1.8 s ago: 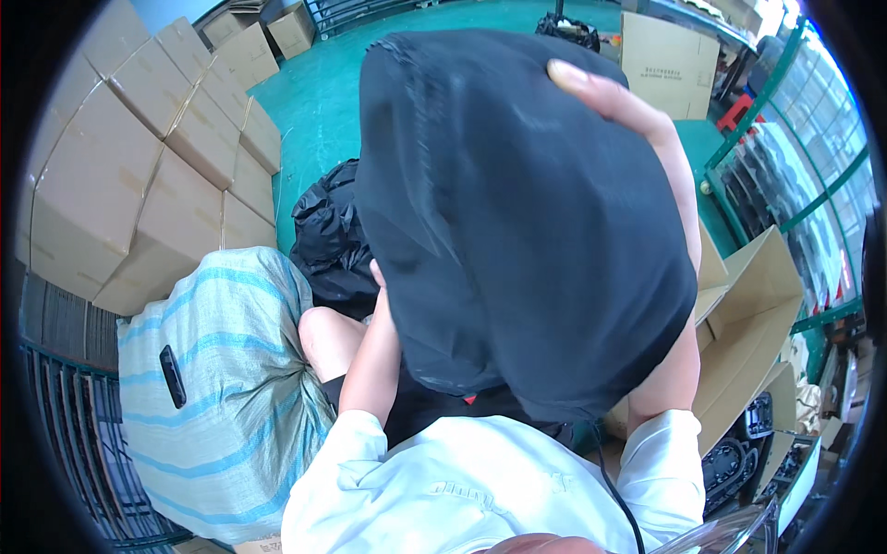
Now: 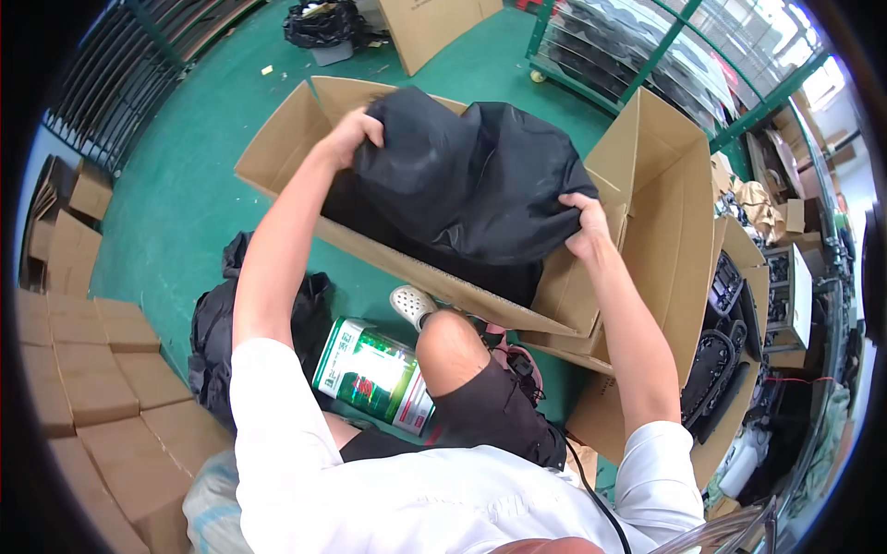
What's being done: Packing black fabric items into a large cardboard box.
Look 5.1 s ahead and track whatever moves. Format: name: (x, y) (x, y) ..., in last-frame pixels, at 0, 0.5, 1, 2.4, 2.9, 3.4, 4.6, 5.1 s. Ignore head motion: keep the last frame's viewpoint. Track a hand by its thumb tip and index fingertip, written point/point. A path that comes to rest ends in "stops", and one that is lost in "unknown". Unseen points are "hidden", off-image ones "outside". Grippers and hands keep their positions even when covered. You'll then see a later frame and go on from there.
stack of black fabric covers: (471, 180) (481, 221) (465, 220) (418, 249) (419, 241) (406, 253) hidden hidden
black fabric cover: hidden hidden hidden hidden hidden hidden (247, 348) (253, 386)
left hand: (375, 132)/(396, 117) (390, 169)/(411, 160) (356, 160)/(375, 157) (294, 383)/(294, 376) (301, 404)/(300, 396) (302, 416)/(298, 408) (234, 366)/(235, 366) (306, 405)/(305, 402)
right hand: (566, 194)/(559, 186) (571, 263)/(568, 261) (571, 260)/(559, 257) (398, 238)/(401, 220) (389, 236)/(400, 224) (278, 187)/(280, 185) (350, 333)/(343, 313) (283, 347)/(291, 376)

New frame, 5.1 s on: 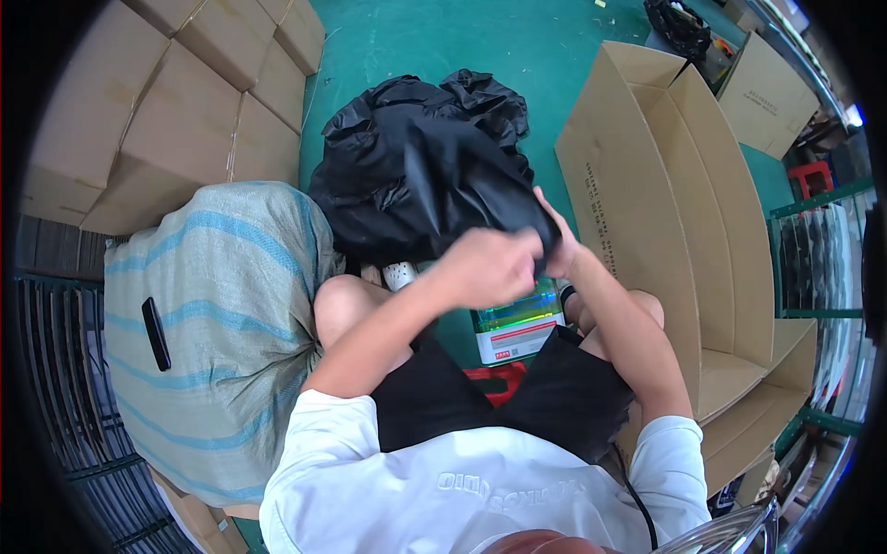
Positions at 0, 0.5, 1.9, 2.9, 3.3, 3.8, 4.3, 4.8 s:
black fabric cover: (464, 180) (507, 160) (525, 200) (486, 176) (496, 181) (488, 184) (448, 186) (474, 203)
left hand: (518, 253)/(516, 249) (478, 197)/(438, 160) (474, 187)/(473, 180) (459, 176)/(450, 173) (477, 192)/(467, 174) (389, 147)/(384, 136) (399, 145)/(422, 150) (447, 170)/(466, 169)
right hand: (529, 189)/(488, 213) (529, 194)/(517, 175) (539, 185)/(527, 171) (522, 185)/(513, 186) (542, 177)/(551, 186) (587, 162)/(590, 161) (482, 258)/(501, 257) (510, 228)/(516, 222)

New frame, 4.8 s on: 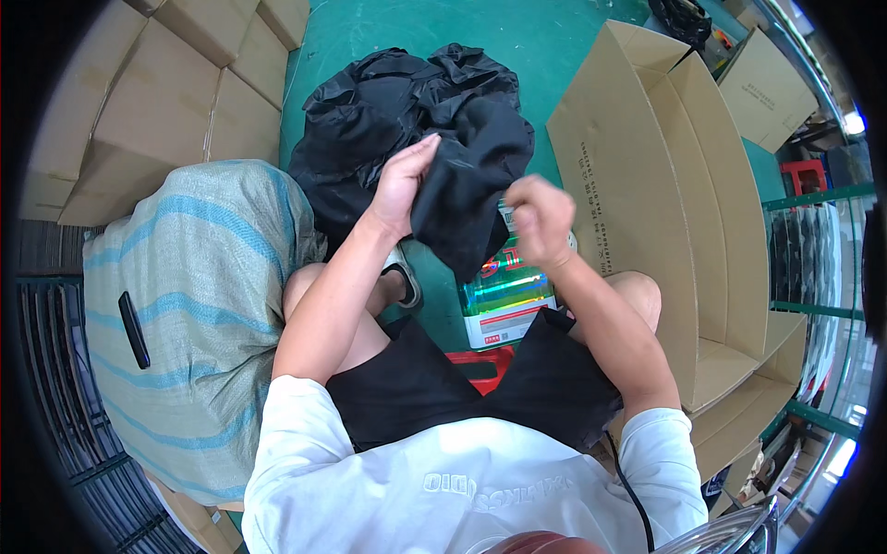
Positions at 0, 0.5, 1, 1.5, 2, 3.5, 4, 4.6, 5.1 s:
black fabric cover: (468, 180) (482, 207) (489, 206) (512, 218) (610, 236) (589, 289) (564, 268) (553, 277) (557, 431)
left hand: (439, 143)/(460, 143) (423, 163)/(449, 150) (404, 126)/(431, 133) (392, 178)/(406, 180) (492, 238)/(510, 241) (527, 231)/(556, 239) (430, 210)/(458, 167) (442, 244)/(474, 176) (481, 469)/(515, 430)
right hand: (509, 208)/(514, 201) (558, 169)/(517, 168) (581, 166)/(567, 158) (597, 178)/(573, 170) (775, 157)/(752, 157) (691, 235)/(661, 220) (675, 224)/(648, 213) (659, 214)/(637, 217) (641, 354)/(634, 358)

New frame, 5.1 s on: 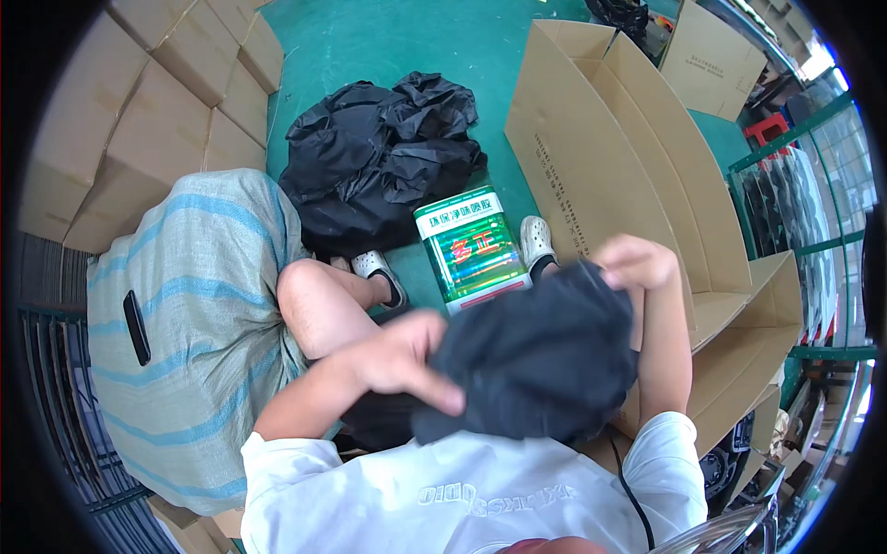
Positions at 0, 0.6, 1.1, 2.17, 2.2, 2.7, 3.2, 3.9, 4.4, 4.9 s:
black fabric cover: (534, 357) (477, 238) (479, 247) (470, 252) (470, 249) (460, 235) (465, 238) (469, 203) (466, 194) (441, 218)
left hand: (457, 395)/(489, 358) (410, 206)/(414, 212) (409, 223)/(414, 234) (423, 269)/(439, 284) (424, 265)/(441, 281) (422, 289)/(426, 305) (412, 300)/(413, 309) (458, 194)/(440, 167) (410, 178)/(394, 170) (400, 137)/(397, 136)
right hand: (602, 274)/(599, 284) (507, 195)/(512, 200) (506, 216)/(506, 225) (522, 235)/(522, 249) (523, 235)/(523, 250) (520, 269)/(527, 278) (516, 268)/(524, 271) (470, 191)/(476, 168) (503, 196)/(508, 180) (558, 207)/(555, 193)

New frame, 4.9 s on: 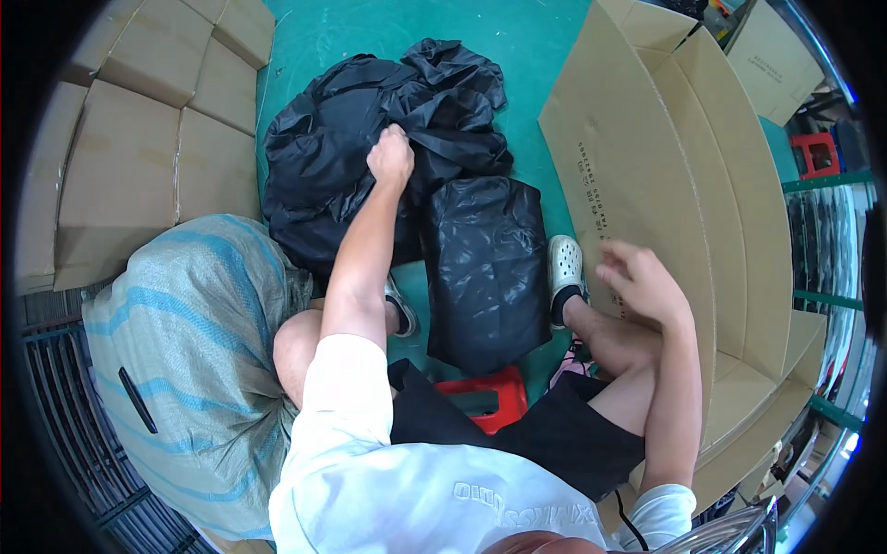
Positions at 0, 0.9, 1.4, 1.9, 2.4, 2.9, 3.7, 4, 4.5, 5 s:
black fabric cover: (441, 150) (515, 339) (501, 301) (487, 289) (422, 339) (417, 335) (383, 363) (404, 305) (405, 317) (396, 252)
left hand: (402, 137)/(398, 134) (415, 357)/(422, 352) (425, 252)/(418, 209) (394, 263)/(398, 222) (378, 283)/(371, 259) (343, 300)/(360, 248) (317, 291)/(305, 259) (327, 290)/(316, 258) (337, 310)/(344, 266) (291, 249)/(299, 203)
right hand: (602, 278)/(601, 251) (513, 194)/(487, 185) (548, 293)/(510, 244) (601, 177)/(556, 182) (537, 260)/(517, 228) (491, 274)/(458, 249) (499, 234)/(493, 241) (464, 259)/(465, 258) (467, 275)/(448, 261) (495, 199)/(480, 193)

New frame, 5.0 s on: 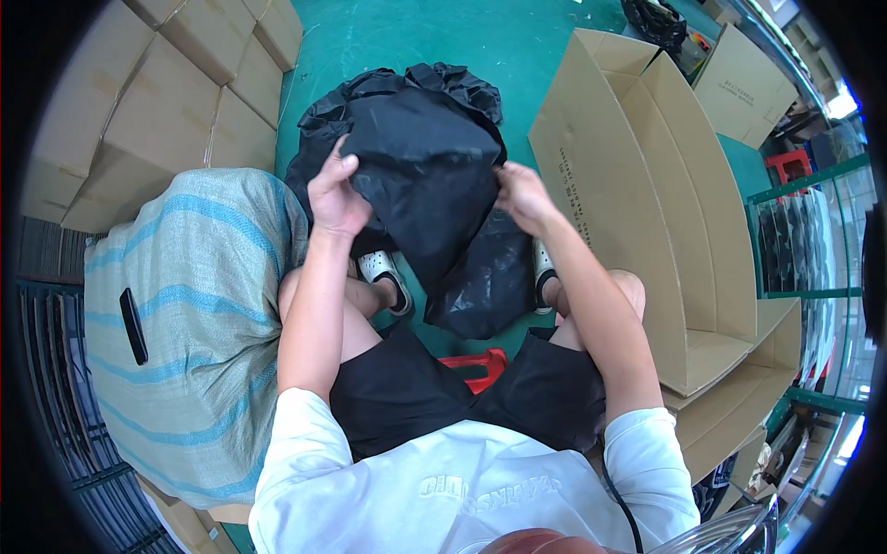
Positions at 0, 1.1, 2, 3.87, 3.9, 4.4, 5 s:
black fabric cover: (427, 177) (510, 218) (484, 193) (480, 254) (478, 255) (476, 260) (465, 252)
left hand: (352, 161)/(363, 133) (468, 228)/(474, 235) (406, 157)/(411, 166) (441, 180)/(437, 188) (440, 184)/(437, 189) (427, 191)/(433, 202) (428, 280)/(426, 293)
right hand: (495, 170)/(484, 166) (586, 135)/(573, 141) (573, 142)/(557, 146) (523, 181)/(524, 185) (522, 184)/(524, 188) (519, 183)/(521, 189) (533, 284)/(535, 286)

